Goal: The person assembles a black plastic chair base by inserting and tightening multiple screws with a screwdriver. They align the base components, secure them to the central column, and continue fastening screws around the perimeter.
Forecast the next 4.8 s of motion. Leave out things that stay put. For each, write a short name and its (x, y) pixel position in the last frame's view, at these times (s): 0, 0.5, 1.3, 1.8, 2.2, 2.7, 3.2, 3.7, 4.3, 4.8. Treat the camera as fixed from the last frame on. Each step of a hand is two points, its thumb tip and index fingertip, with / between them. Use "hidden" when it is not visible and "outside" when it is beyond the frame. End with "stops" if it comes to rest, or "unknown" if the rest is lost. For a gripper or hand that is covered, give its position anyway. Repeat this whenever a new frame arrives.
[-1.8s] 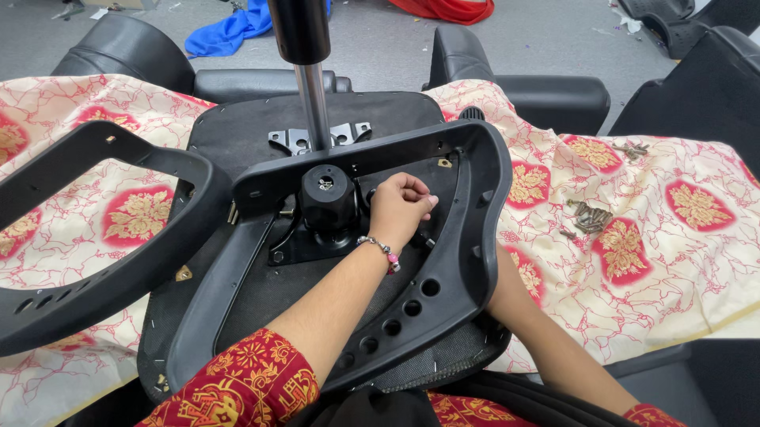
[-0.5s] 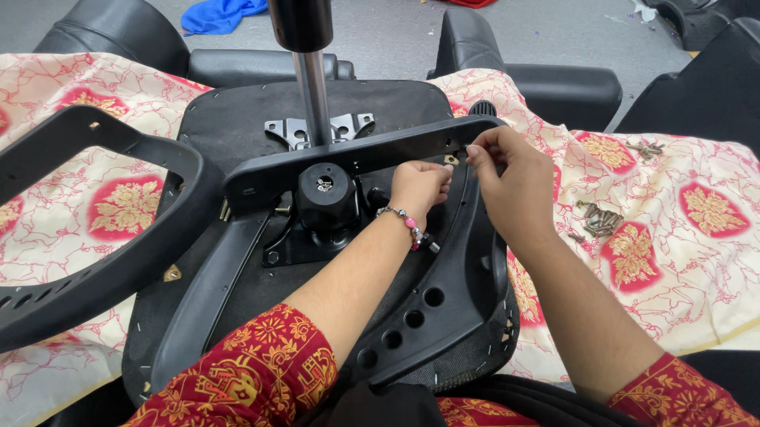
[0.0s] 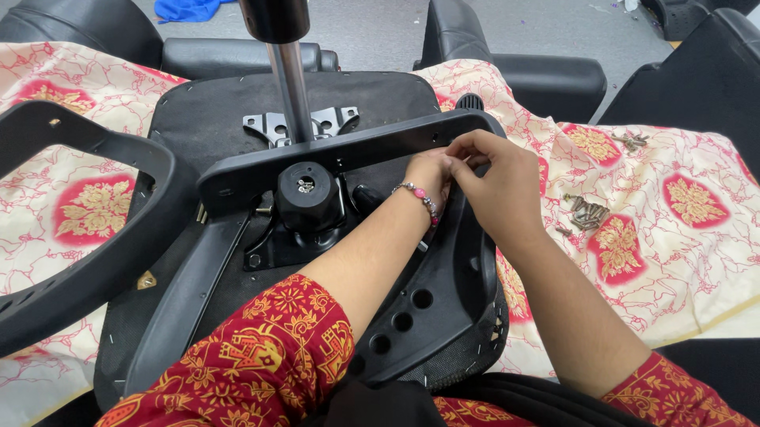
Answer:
black plastic loop armrest: (366, 147) (367, 150) (366, 165) (364, 171) (368, 170) stops
left hand: (452, 159)/(467, 147) (447, 157)/(469, 151) (458, 177)/(459, 184) (454, 186)/(455, 186) (457, 188)/(458, 192) (458, 195)/(459, 192) stops
right hand: (449, 161)/(452, 153) (445, 161)/(451, 157) (460, 172)/(462, 164) (455, 177)/(459, 174) (464, 176)/(462, 177) (459, 181)/(464, 183) (461, 180)/(462, 180) (463, 180)/(461, 181) (466, 183)/(466, 187) (466, 181)/(466, 186)

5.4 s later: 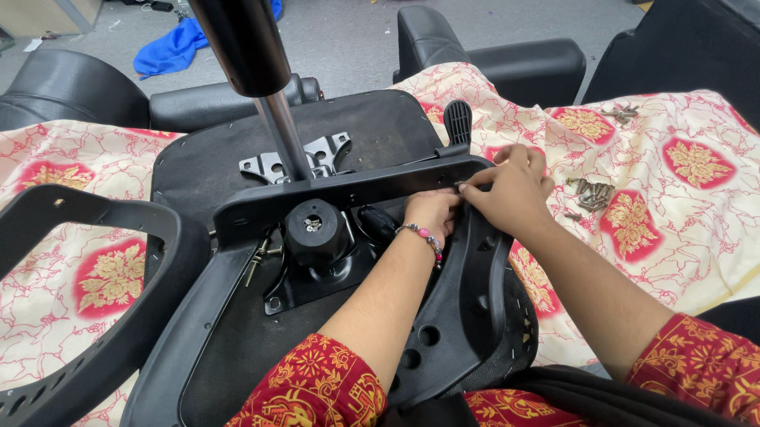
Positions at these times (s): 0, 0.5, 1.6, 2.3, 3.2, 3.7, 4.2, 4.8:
black-handled screwdriver: (379, 224) (379, 224) (379, 224) (382, 231) (516, 259) (533, 220) (560, 134) (548, 81)
left hand: (462, 194)/(465, 187) (461, 183)/(455, 191) (461, 172)/(459, 177) (463, 175)/(462, 180) (469, 171)/(466, 180) (461, 175)/(459, 183) (462, 179)/(462, 188) (462, 182)/(459, 195)
right hand: (467, 197)/(474, 192) (465, 210)/(465, 199) (475, 254)/(484, 226) (474, 283)/(475, 261) (523, 269)/(528, 256) (553, 247)/(554, 248) (555, 186)/(543, 181) (497, 121)/(493, 125)

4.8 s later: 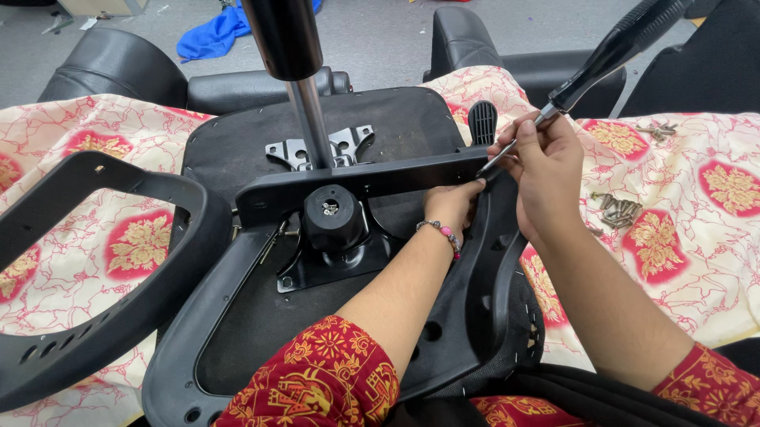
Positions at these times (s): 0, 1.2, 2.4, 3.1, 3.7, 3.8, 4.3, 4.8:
black-handled screwdriver: (582, 81) (541, 91) (547, 93) (543, 88) (527, 87) (518, 89) (517, 92) (548, 90)
right hand: (526, 119)/(521, 122) (502, 146)/(501, 138) (503, 142)/(502, 138) (501, 144)/(505, 137) (483, 146)/(497, 135) (482, 147)/(494, 132) (479, 149)/(497, 132) (525, 111)/(519, 103)

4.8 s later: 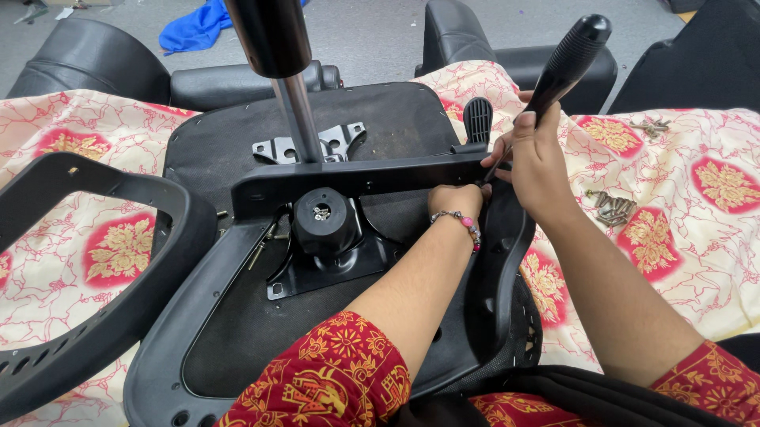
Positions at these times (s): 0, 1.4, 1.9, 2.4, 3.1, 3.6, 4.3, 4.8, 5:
black-handled screwdriver: (550, 90) (540, 105) (533, 99) (521, 97) (534, 100) (533, 92) (494, 93) (533, 87) (517, 97)
right hand: (526, 111)/(519, 103) (534, 119)/(506, 115) (501, 113)/(512, 102) (522, 112)/(494, 116) (502, 112)/(517, 104) (508, 104)/(506, 99) (471, 114)/(492, 121) (518, 100)/(498, 105) (511, 120)/(489, 126)

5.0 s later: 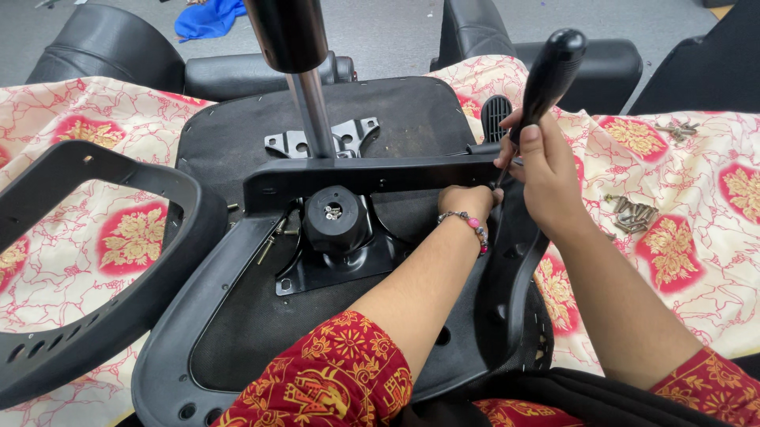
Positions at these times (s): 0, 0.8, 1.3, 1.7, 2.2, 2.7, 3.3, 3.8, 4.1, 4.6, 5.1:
black-handled screwdriver: (538, 100) (557, 96) (556, 91) (550, 97) (555, 94) (560, 103) (562, 108) (565, 113) (564, 109) (578, 112) (569, 108)
right hand: (531, 124)/(507, 128) (522, 110)/(532, 102) (542, 113)/(531, 118) (516, 117)/(541, 122) (552, 110)/(524, 113) (518, 127)/(544, 108) (561, 113)/(538, 115) (530, 132)/(563, 105) (568, 117)/(534, 119) (541, 127)/(555, 127) (551, 126)/(536, 118)

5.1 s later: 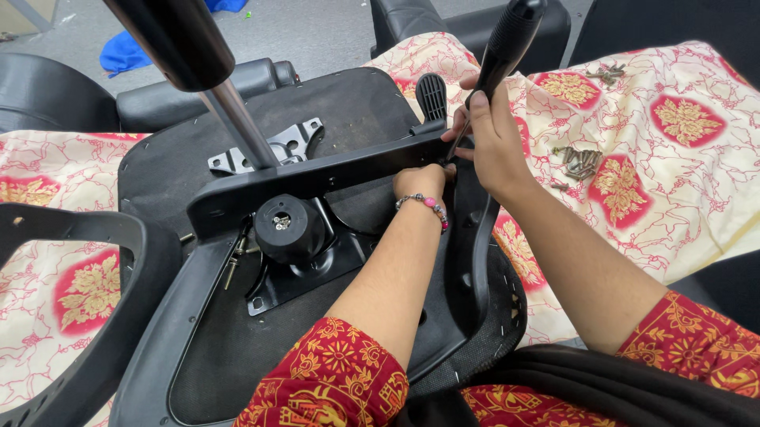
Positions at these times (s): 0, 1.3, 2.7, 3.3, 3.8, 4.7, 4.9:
black-handled screwdriver: (493, 71) (479, 65) (487, 78) (531, 151) (498, 147) (483, 150) (482, 147)
small metal screw: (445, 163) (444, 160) (443, 160) (410, 198) hidden hidden hidden
left hand: (454, 168)/(442, 169) (451, 167)/(442, 168) (445, 172)/(443, 163) (428, 216)/(418, 213) (378, 286)/(373, 276) (260, 252)/(251, 252) (259, 251)/(252, 258)
right hand: (478, 93)/(465, 87) (462, 87)/(466, 94) (445, 104)/(457, 109) (482, 155)/(473, 156) (464, 156)/(456, 171) (455, 155)/(448, 181) (454, 155)/(447, 182)

